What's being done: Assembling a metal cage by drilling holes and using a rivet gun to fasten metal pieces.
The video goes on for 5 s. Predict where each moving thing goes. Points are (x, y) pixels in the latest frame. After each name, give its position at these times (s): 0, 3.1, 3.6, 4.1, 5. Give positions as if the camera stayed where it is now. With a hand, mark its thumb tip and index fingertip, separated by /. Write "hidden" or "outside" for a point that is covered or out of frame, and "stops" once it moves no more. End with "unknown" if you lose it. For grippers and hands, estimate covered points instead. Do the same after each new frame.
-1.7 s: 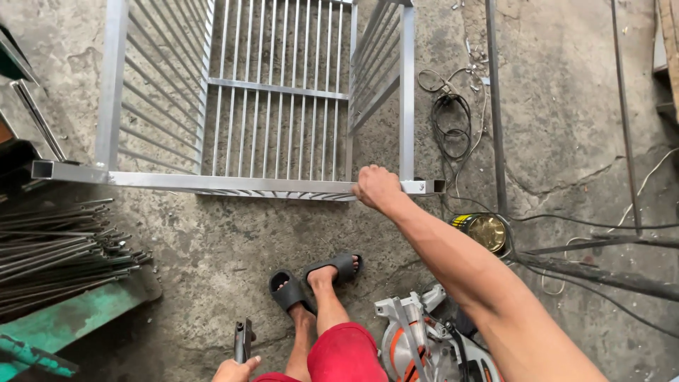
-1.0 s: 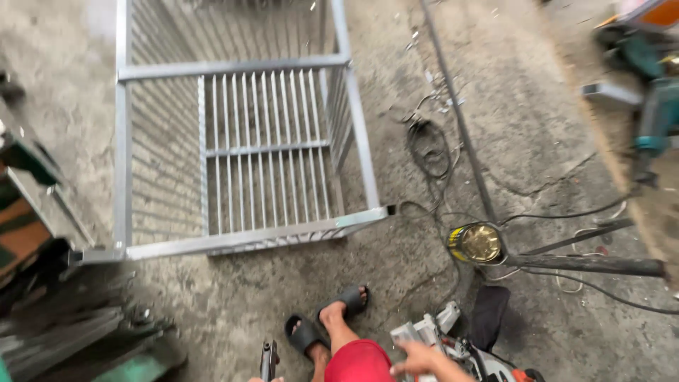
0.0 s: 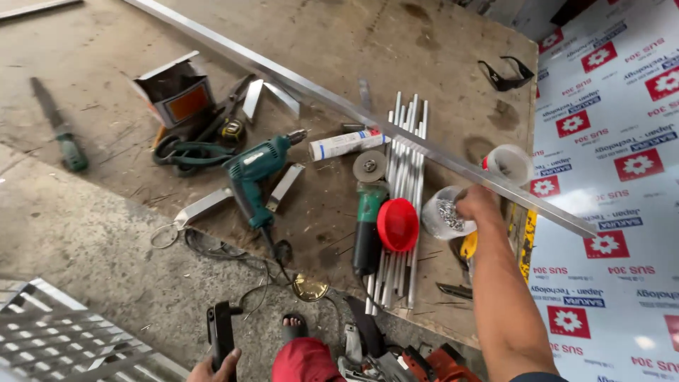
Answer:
black rivet gun with yellow handles: (222, 342) (187, 359) (191, 356) (191, 349) (201, 205)
left hand: (235, 352)/(224, 367) (200, 361)/(195, 360) (204, 358)/(197, 356) (203, 350)/(195, 346) (210, 203)/(208, 206)

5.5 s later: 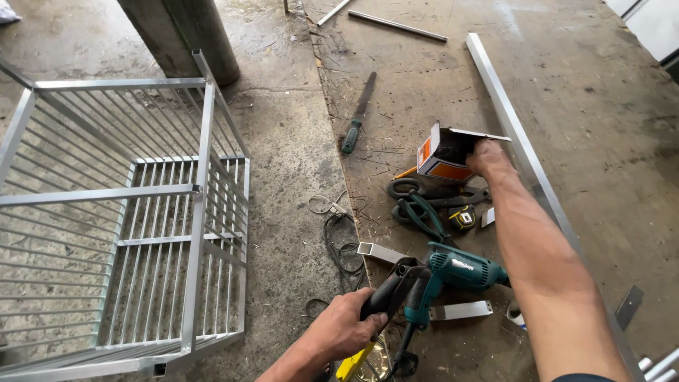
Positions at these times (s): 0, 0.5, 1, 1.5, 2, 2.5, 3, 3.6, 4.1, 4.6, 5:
black rivet gun with yellow handles: (378, 307) (380, 305) (372, 305) (370, 306) (365, 308) (298, 324) outside outside outside outside outside
small silver rivet: hidden hidden hidden hidden hidden (359, 232) outside hidden hidden outside outside
left hand: (385, 317)/(378, 308) (387, 320)/(384, 314) (377, 320)/(373, 310) (372, 320)/(369, 311) (367, 319)/(366, 309) (278, 312)/(303, 327) outside outside outside outside outside
right hand: (469, 159)/(476, 146) (475, 147)/(482, 142) (469, 153)/(472, 141) (474, 155)/(474, 147) (484, 149)/(485, 141) (376, 233)/(367, 224) outside outside outside outside outside

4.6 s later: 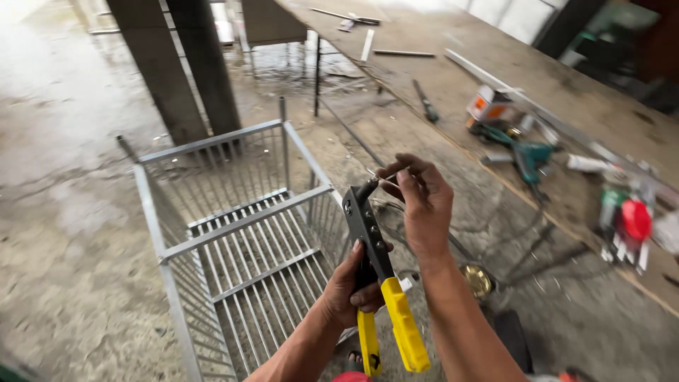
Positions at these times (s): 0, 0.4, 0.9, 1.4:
black rivet gun with yellow handles: (373, 265) (369, 303) (356, 307) (372, 295)
small silver rivet: (384, 180) (401, 202) (390, 208) (379, 204)
left hand: (355, 242)/(391, 248) (354, 271)/(387, 289) (341, 273)/(373, 296) (336, 274)/(368, 290)
right hand: (403, 174)/(400, 159) (404, 204)/(409, 177) (376, 253)/(412, 189) (395, 379)/(410, 351)

